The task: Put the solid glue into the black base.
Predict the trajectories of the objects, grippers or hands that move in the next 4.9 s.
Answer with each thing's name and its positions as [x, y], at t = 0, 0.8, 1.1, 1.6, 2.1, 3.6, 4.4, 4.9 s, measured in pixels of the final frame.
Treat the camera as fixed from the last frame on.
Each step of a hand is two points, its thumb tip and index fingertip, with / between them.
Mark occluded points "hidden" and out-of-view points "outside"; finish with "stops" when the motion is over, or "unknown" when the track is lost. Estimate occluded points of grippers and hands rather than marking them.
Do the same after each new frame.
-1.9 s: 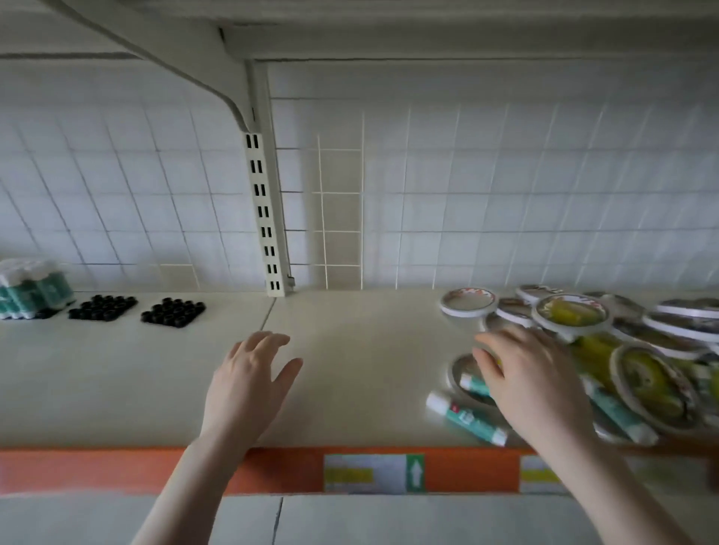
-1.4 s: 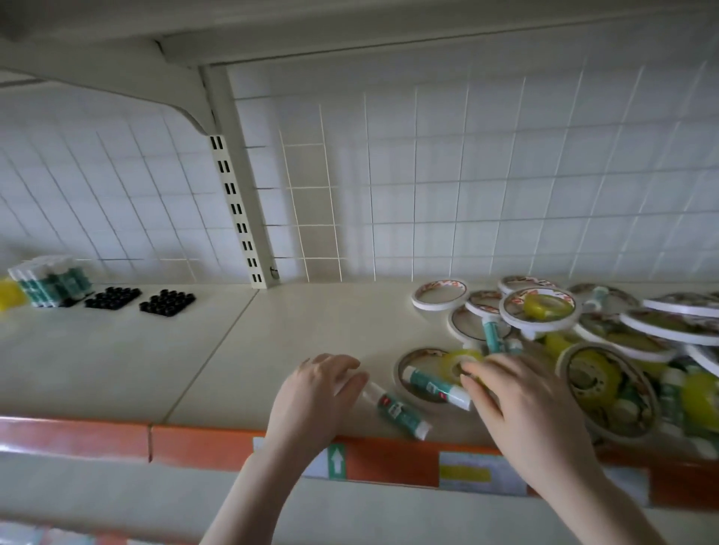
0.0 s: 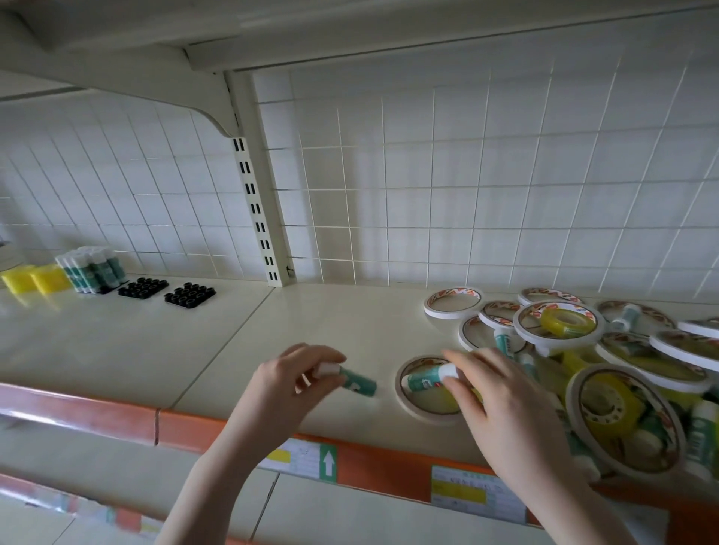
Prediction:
green and white glue stick: [346, 379] [45, 336] [5, 324] [6, 295] [3, 295] [68, 260] [131, 262] [134, 264]
green and white glue stick: [434, 376] [196, 331] [136, 313] [112, 266] [95, 271] [79, 276] stops
left hand: [344, 381]/[349, 366] [48, 328]/[45, 311] [17, 318]/outside [10, 288]/[9, 280] [1, 285]/[12, 279] [71, 249]/[76, 238] [132, 247]/[141, 241] [133, 242]/[136, 247]
right hand: [447, 371]/[447, 357] [178, 317]/[179, 307] [118, 305]/[114, 295] [93, 252]/[102, 250] [85, 258]/[90, 253] [177, 281]/[179, 283] [174, 276]/[184, 280] [179, 275]/[189, 281]

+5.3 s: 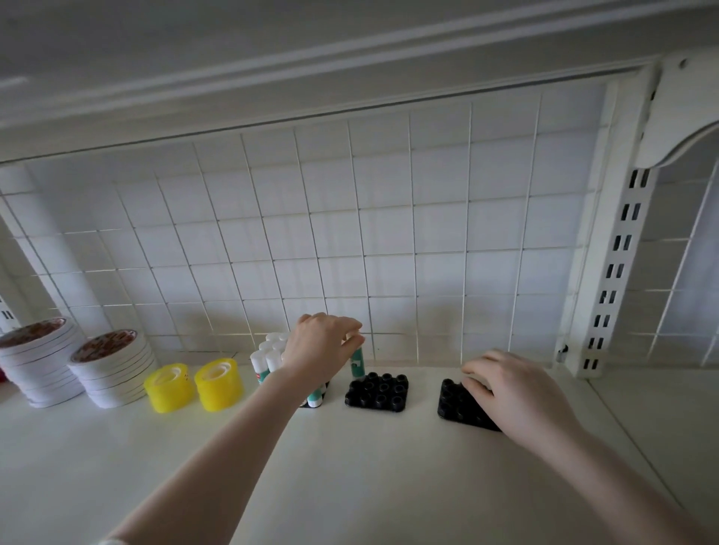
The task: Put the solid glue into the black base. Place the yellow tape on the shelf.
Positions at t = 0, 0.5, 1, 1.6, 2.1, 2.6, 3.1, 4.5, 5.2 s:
small yellow tape roll: hidden hidden hidden outside outside outside outside outside [118, 479]
thin white tape roll: hidden hidden hidden outside outside outside outside [685, 469] [310, 379]
left hand: [361, 325]/[356, 321] [359, 355]/[355, 337] [501, 482]/[483, 442] outside outside outside outside outside/[554, 542] [136, 497]/[138, 427]
right hand: [461, 368]/[460, 369] [524, 370]/[516, 374] outside outside outside outside outside outside [301, 436]/[295, 435]

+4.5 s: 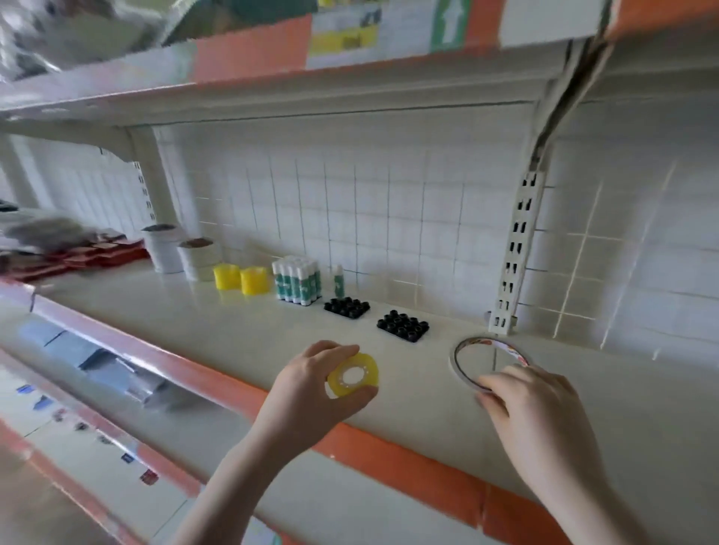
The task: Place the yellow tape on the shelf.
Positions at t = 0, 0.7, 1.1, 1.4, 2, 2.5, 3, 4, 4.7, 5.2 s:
small yellow tape roll: [353, 376] [190, 289] [207, 261] [222, 263] [229, 267] [231, 268] [231, 267] [225, 272] stops
thin white tape roll: [490, 364] [297, 276] [266, 249] [267, 252] [266, 253] [280, 262] [275, 261] [196, 233] [198, 241] [197, 241]
left hand: [378, 391]/[365, 343] [197, 292]/[205, 274] [213, 264]/[213, 245] [227, 263]/[229, 249] [235, 270]/[235, 249] [238, 272]/[238, 251] [237, 274]/[236, 249] [142, 293]/[138, 283] [146, 301]/[141, 285] [141, 285]/[140, 276]
right hand: [483, 412]/[485, 401] [283, 300]/[277, 293] [253, 271]/[242, 267] [250, 274]/[239, 268] [245, 264]/[244, 268] [265, 272]/[257, 272] [257, 270]/[257, 271] [184, 235]/[184, 236] [190, 243]/[190, 245] [188, 248]/[185, 248]

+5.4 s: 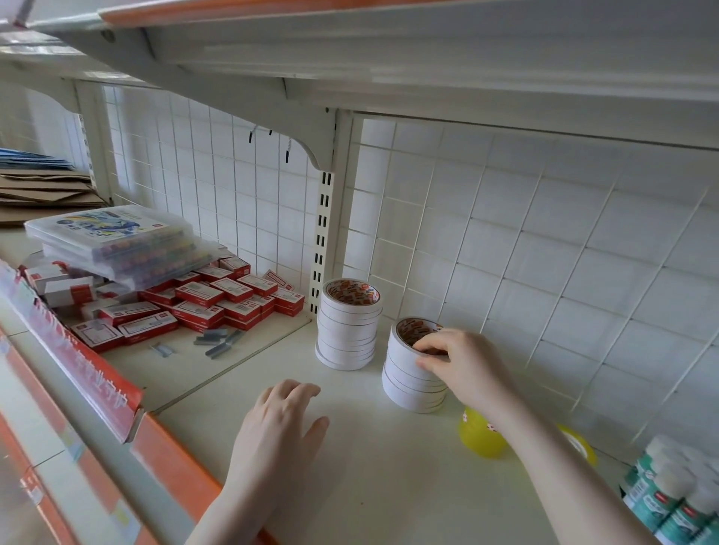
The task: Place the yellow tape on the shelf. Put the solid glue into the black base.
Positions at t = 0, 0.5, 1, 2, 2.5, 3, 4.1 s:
left hand: [329, 407]/[321, 378] [345, 416]/[333, 384] outside/[526, 516] unknown
right hand: [418, 355]/[410, 351] [539, 406]/[542, 391] outside unknown

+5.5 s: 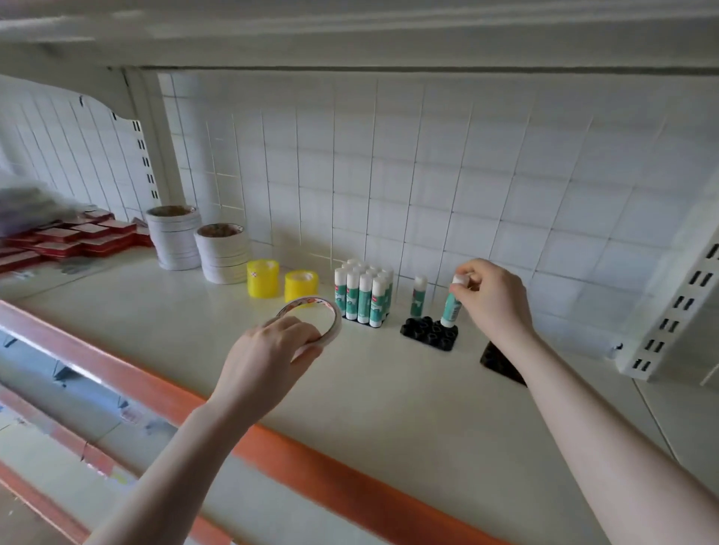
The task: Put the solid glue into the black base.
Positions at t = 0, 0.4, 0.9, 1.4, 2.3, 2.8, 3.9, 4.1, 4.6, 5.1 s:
thin white tape roll: [306, 324] [308, 323] [305, 324] [297, 318] [159, 259] [190, 222] [219, 226] stops
green and white glue stick: [454, 300] [432, 296] [430, 303] stops
left hand: [317, 351]/[315, 349] [317, 340]/[315, 344] [313, 345]/[312, 344] [309, 338]/[306, 341] [164, 276]/[163, 278] [187, 236]/[186, 232] [213, 237]/[223, 237] [212, 236]/[222, 236] [200, 246]/[205, 229] [272, 327]/[271, 305]
right hand: [458, 283]/[455, 278] [432, 281]/[431, 273] [432, 290]/[429, 281] [432, 281]/[432, 261] [259, 287]/[269, 294] [239, 300]/[253, 310] [243, 300]/[253, 313] [243, 300]/[253, 314] [264, 310]/[276, 322] [372, 375]/[381, 377]

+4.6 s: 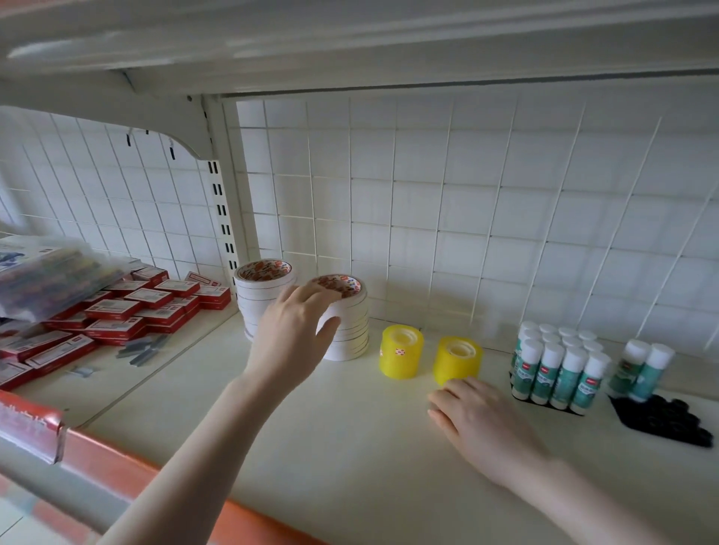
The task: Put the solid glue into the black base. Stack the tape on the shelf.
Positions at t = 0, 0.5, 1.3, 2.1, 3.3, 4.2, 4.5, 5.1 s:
left hand: [332, 322]/[335, 299] [482, 445]/[475, 412] outside unknown
right hand: [434, 406]/[446, 419] [642, 506]/[671, 515] outside unknown

